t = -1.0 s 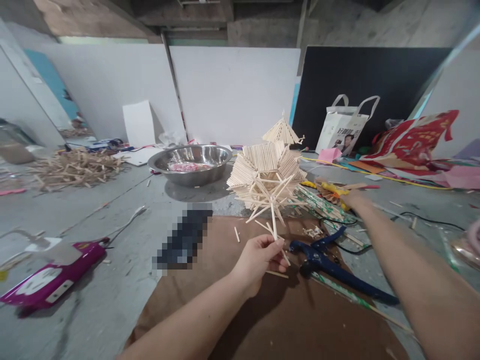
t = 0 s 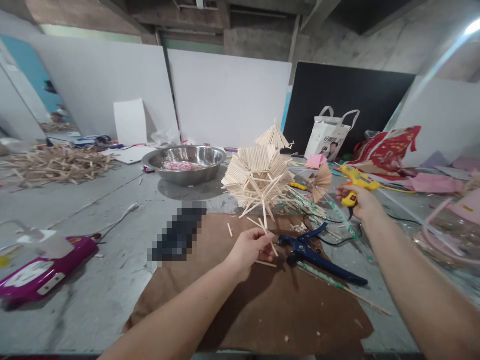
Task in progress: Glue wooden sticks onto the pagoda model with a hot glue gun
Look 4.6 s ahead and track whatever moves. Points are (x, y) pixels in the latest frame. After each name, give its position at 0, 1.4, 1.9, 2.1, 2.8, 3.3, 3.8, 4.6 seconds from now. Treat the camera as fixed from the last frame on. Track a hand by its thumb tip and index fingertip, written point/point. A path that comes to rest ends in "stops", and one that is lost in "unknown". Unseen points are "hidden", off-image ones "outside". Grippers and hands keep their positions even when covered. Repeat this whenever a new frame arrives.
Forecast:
yellow hot glue gun: (359, 182) (327, 214) (325, 215) (325, 215) (324, 214) stops
brown pleated paper fan: (322, 182) (332, 198) stops
left hand: (277, 234)/(272, 242) (284, 248)/(287, 246) stops
right hand: (342, 187)/(343, 186) (322, 223)/(324, 237) (320, 225)/(326, 239) (320, 224)/(328, 239) (318, 224)/(326, 239) stops

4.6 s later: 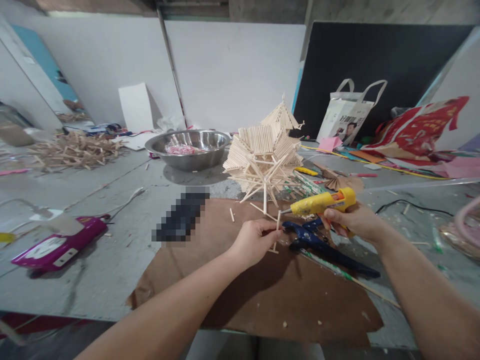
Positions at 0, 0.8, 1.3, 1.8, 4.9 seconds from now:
yellow hot glue gun: (327, 202) (322, 207) (318, 211) (318, 210) hidden
short wooden stick: (278, 225) (264, 221) (264, 222) (264, 222) (263, 207)
left hand: (281, 233)/(286, 231) (262, 211)/(264, 216) (261, 210)/(262, 215) (261, 210)/(261, 216) (263, 207)/(264, 205)

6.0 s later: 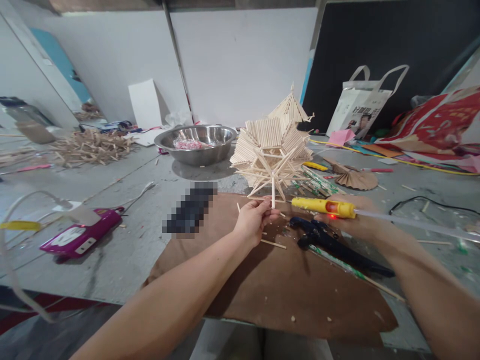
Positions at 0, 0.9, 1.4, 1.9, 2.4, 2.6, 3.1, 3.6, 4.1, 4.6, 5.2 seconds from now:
right hand: (318, 217)/(329, 217) (318, 220)/(325, 217) (317, 221)/(323, 217) (315, 221)/(318, 218) (311, 220)/(315, 217) (319, 211)/(327, 217) (319, 211)/(328, 218) (315, 217)/(322, 216) (319, 215)/(331, 215) (316, 216)/(326, 216) (316, 216)/(319, 214)

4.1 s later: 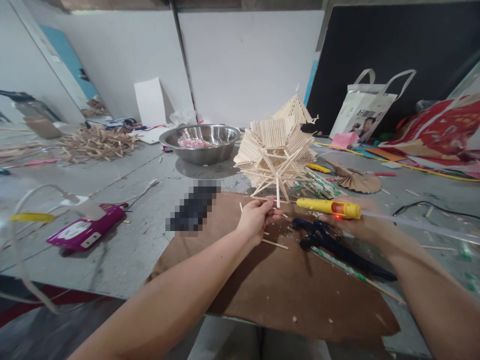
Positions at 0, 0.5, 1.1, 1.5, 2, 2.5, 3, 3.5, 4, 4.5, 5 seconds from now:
yellow hot glue gun: (331, 208) (327, 209) (328, 209) (301, 217) (286, 214) (282, 214) (287, 212) (315, 211) (326, 205) (333, 202) (348, 195)
short wooden stick: (272, 201) (272, 201) (273, 201) (268, 201) (262, 199) (263, 198) (263, 197) (271, 200) stops
right hand: (322, 216)/(333, 217) (319, 218)/(329, 218) (319, 217)/(322, 215) (296, 225)/(298, 217) (284, 224)/(286, 217) (282, 224)/(282, 216) (285, 222)/(285, 214) (307, 220)/(309, 214) (318, 214)/(320, 212) (324, 211)/(325, 209) (338, 202)/(340, 205)

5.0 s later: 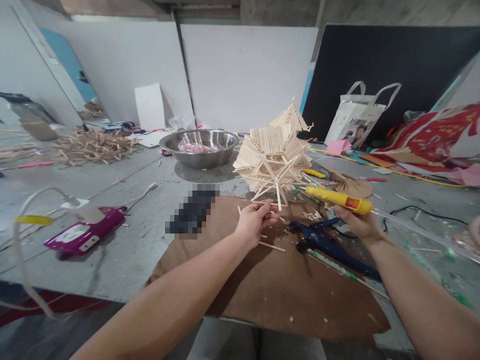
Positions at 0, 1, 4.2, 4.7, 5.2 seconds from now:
yellow hot glue gun: (341, 199) (360, 186) (361, 179) (353, 184) (345, 191)
right hand: (332, 206)/(335, 209) (350, 191)/(346, 195) (361, 175)/(358, 177) (357, 179)/(352, 181) (349, 191)/(352, 190)

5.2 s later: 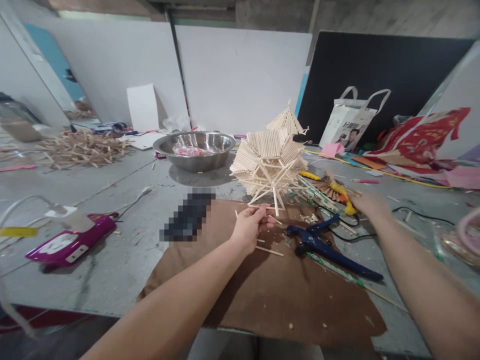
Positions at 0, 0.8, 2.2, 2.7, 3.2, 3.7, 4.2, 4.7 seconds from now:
left hand: (267, 207)/(270, 207) (266, 207)/(270, 207) (257, 209)/(254, 203) (257, 207)/(255, 206) (252, 210)/(254, 205) (251, 209)/(253, 207) stops
right hand: (344, 194)/(347, 193) (280, 214)/(282, 212) (279, 211)/(282, 213) stops

